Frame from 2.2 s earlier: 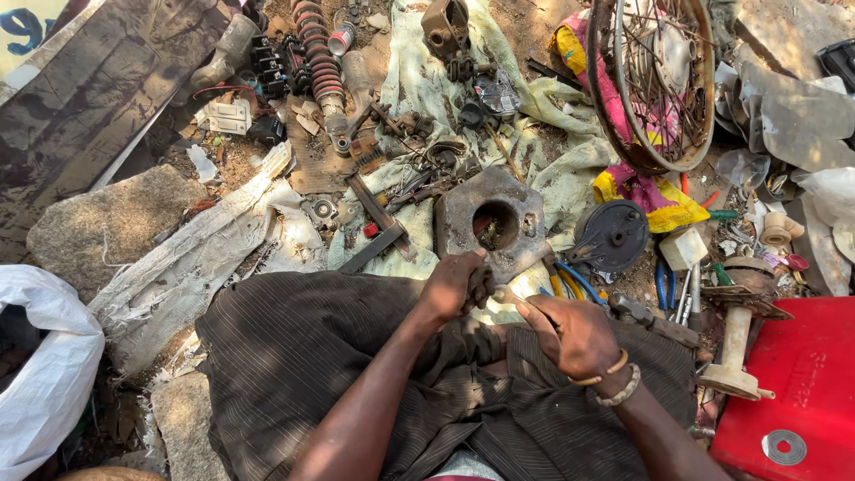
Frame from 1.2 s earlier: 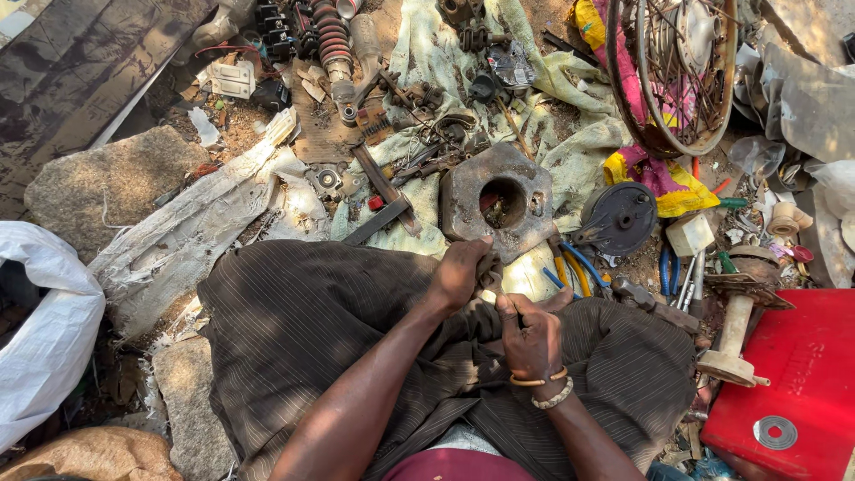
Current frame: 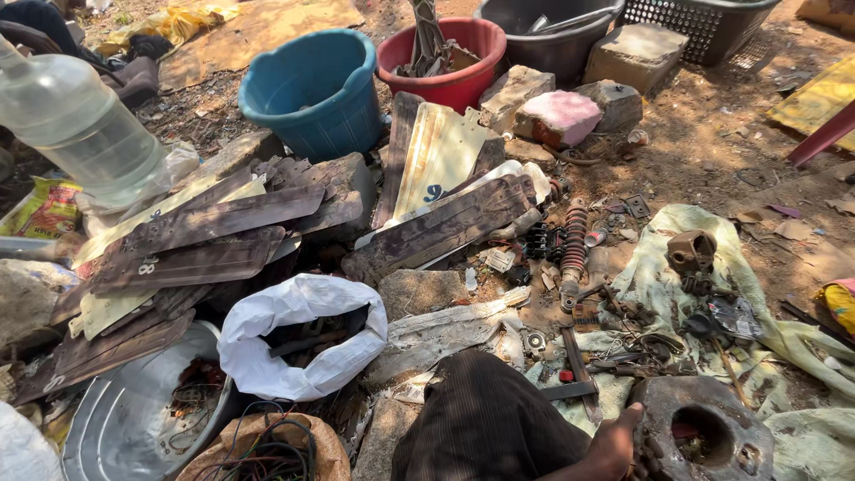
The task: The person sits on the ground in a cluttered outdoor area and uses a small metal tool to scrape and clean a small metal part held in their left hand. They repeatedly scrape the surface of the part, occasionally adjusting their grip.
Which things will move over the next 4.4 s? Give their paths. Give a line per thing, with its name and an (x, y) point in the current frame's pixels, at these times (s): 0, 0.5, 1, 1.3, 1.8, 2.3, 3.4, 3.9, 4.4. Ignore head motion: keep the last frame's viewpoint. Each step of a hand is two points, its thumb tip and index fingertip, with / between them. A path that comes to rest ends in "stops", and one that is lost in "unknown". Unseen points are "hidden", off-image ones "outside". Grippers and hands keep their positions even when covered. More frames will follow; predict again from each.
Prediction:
small rusty metal part: (641, 465) outside outside outside outside outside outside outside outside
left hand: (636, 405)/(654, 432) (645, 420)/(679, 470) (742, 475)/outside (716, 459)/outside (707, 467)/outside (724, 460)/outside (717, 479)/outside (713, 442)/outside (697, 449)/outside

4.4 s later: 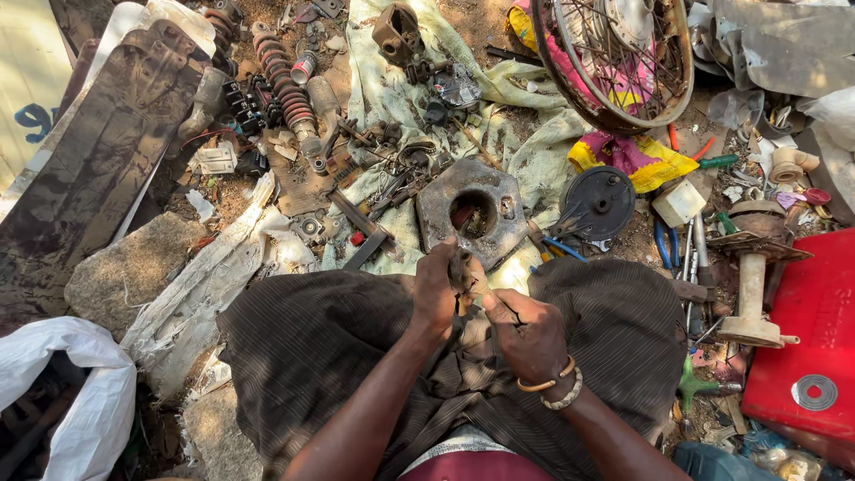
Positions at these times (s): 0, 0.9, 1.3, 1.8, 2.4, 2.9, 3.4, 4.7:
small rusty metal part: (462, 273) (446, 264) (460, 268) (474, 306) (470, 271) (469, 281) (472, 320) (478, 326)
small metal wrench: (486, 293) (500, 281) (492, 292) (494, 320) (494, 301) (492, 306) (494, 315) (495, 318)
left hand: (446, 244)/(470, 272) (425, 232)/(459, 259) (440, 236)/(475, 266) (478, 267)/(475, 309) (455, 237)/(473, 266) (468, 238)/(462, 278) (496, 281)/(466, 318) (493, 298)/(465, 330)
right hand: (486, 300)/(491, 295) (500, 285)/(504, 290) (490, 294)/(494, 293) (511, 324)/(505, 327) (489, 302)/(492, 302) (488, 308)/(489, 308) (509, 331)/(497, 325) (506, 332)/(511, 330)

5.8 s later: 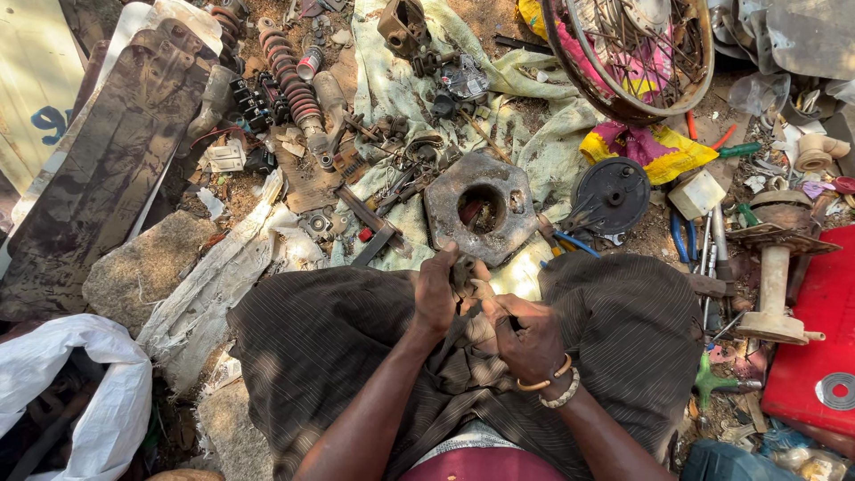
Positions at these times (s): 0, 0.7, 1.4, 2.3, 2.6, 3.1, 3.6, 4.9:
small rusty metal part: (465, 278) (492, 296) (478, 263) (483, 283) (486, 327) (472, 271) (478, 273) (465, 277)
small metal wrench: (490, 305) (506, 298) (501, 288) (501, 302) (504, 317) (495, 299) (492, 297) (490, 306)
left hand: (446, 246)/(480, 271) (503, 258)/(472, 289) (448, 233)/(486, 250) (473, 250)/(492, 286) (497, 315)/(501, 311) (446, 241)/(475, 261) (444, 251)/(485, 263) (439, 251)/(477, 267)
right hand: (493, 313)/(490, 306) (522, 308)/(531, 300) (499, 291)/(496, 293) (501, 305)/(502, 303) (530, 330)/(536, 324) (496, 302)/(496, 306) (490, 297)/(484, 308) (494, 314)/(488, 315)

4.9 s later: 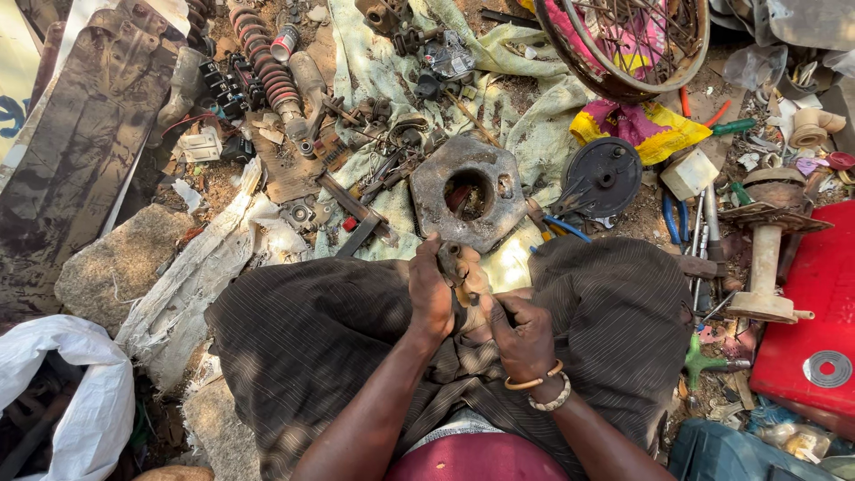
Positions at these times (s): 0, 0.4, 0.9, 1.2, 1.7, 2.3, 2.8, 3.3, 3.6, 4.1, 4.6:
small rusty metal part: (457, 265) (464, 270) (466, 273) (467, 274) (474, 297) (444, 256) (446, 258) (470, 329) (454, 273) (426, 246) (442, 249)
small metal wrench: (482, 294) (475, 293) (477, 297) (480, 296) (491, 299) (468, 286) (465, 290) (487, 315) (484, 274) (479, 285) (462, 290)
left hand: (429, 237)/(469, 254) (428, 249)/(470, 260) (428, 253)/(473, 263) (437, 252)/(474, 266) (485, 263)/(452, 291) (412, 229)/(452, 243) (414, 234)/(456, 252) (481, 299)/(458, 320) (467, 243)/(452, 272) (387, 217)/(433, 240) (405, 230)/(452, 237)
right hand: (486, 302)/(481, 303) (475, 296)/(466, 308) (475, 297)/(465, 303) (480, 297)/(477, 304) (503, 308)/(514, 301) (471, 294)/(464, 297) (467, 298)/(460, 292) (486, 338)/(513, 333) (490, 287)/(488, 266) (500, 302)/(494, 288) (470, 309)/(464, 305)

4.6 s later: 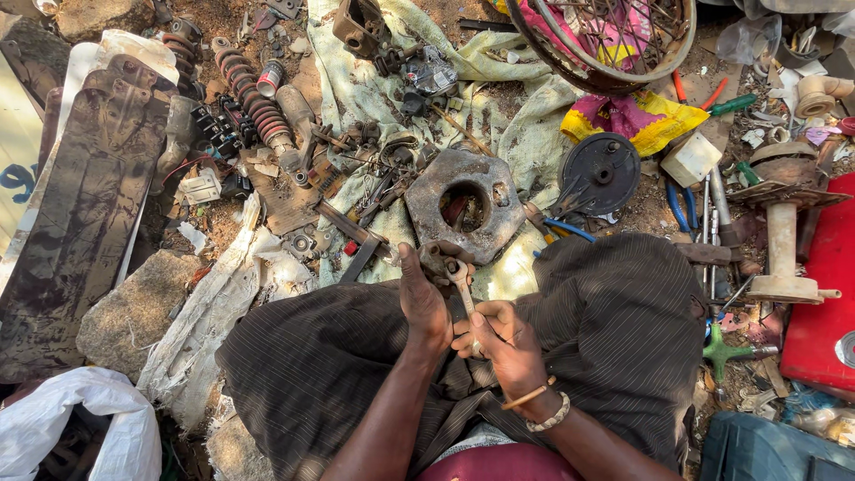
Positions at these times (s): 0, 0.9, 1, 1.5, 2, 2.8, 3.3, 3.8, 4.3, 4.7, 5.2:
small rusty metal part: (440, 265) (489, 328) (485, 306) (480, 277) (481, 276) (480, 273) stops
small metal wrench: (468, 302) (511, 284) (501, 272) (487, 288) (486, 284) (482, 293) stops
left hand: (401, 251)/(449, 251) (496, 295)/(484, 339) (481, 272)/(482, 315) (482, 276)/(474, 255) (484, 272)/(475, 255) (490, 267)/(477, 246) (487, 267)/(472, 246) (484, 267)/(473, 245) (488, 265)/(474, 252) (487, 263)/(475, 245) (488, 260)/(475, 243)
right hand: (477, 320)/(471, 316) (504, 266)/(508, 238) (505, 258)/(506, 229) (492, 269)/(481, 288) (486, 283)/(471, 273) (481, 285)/(477, 284) (482, 280)/(471, 275) (484, 280)/(473, 272) (486, 285)/(474, 278) (486, 277)/(477, 275) (488, 273)/(481, 277)

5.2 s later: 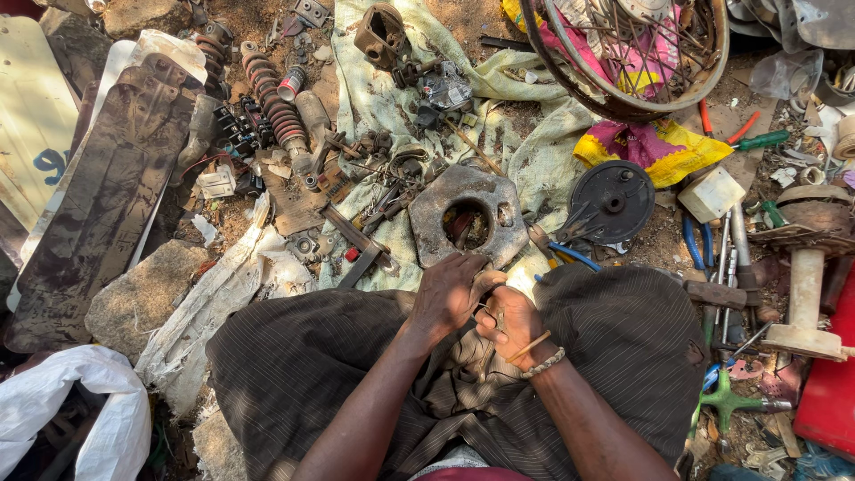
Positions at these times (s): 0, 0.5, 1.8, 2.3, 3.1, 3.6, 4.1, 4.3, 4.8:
small rusty metal part: (485, 283) (484, 281) (485, 285) (491, 284) (499, 285) (431, 277) (426, 270) (427, 268) (419, 263)
small metal wrench: (492, 313) (492, 313) (493, 315) (501, 314) (508, 319) (522, 336) (528, 263) (454, 310) (448, 303)
left hand: (495, 278)/(484, 259) (495, 277)/(483, 259) (492, 280)/(490, 263) (502, 279)/(496, 265) (504, 281)/(497, 258) (397, 238)/(439, 257) (390, 240)/(436, 257) (386, 240)/(434, 254) (375, 247)/(423, 250)
right hand: (497, 290)/(489, 293) (496, 288)/(486, 289) (495, 288)/(488, 293) (501, 290)/(494, 291) (509, 286)/(510, 298) (542, 270)/(517, 285) (523, 299)/(517, 297) (467, 331)/(463, 344) (455, 329)/(451, 342)

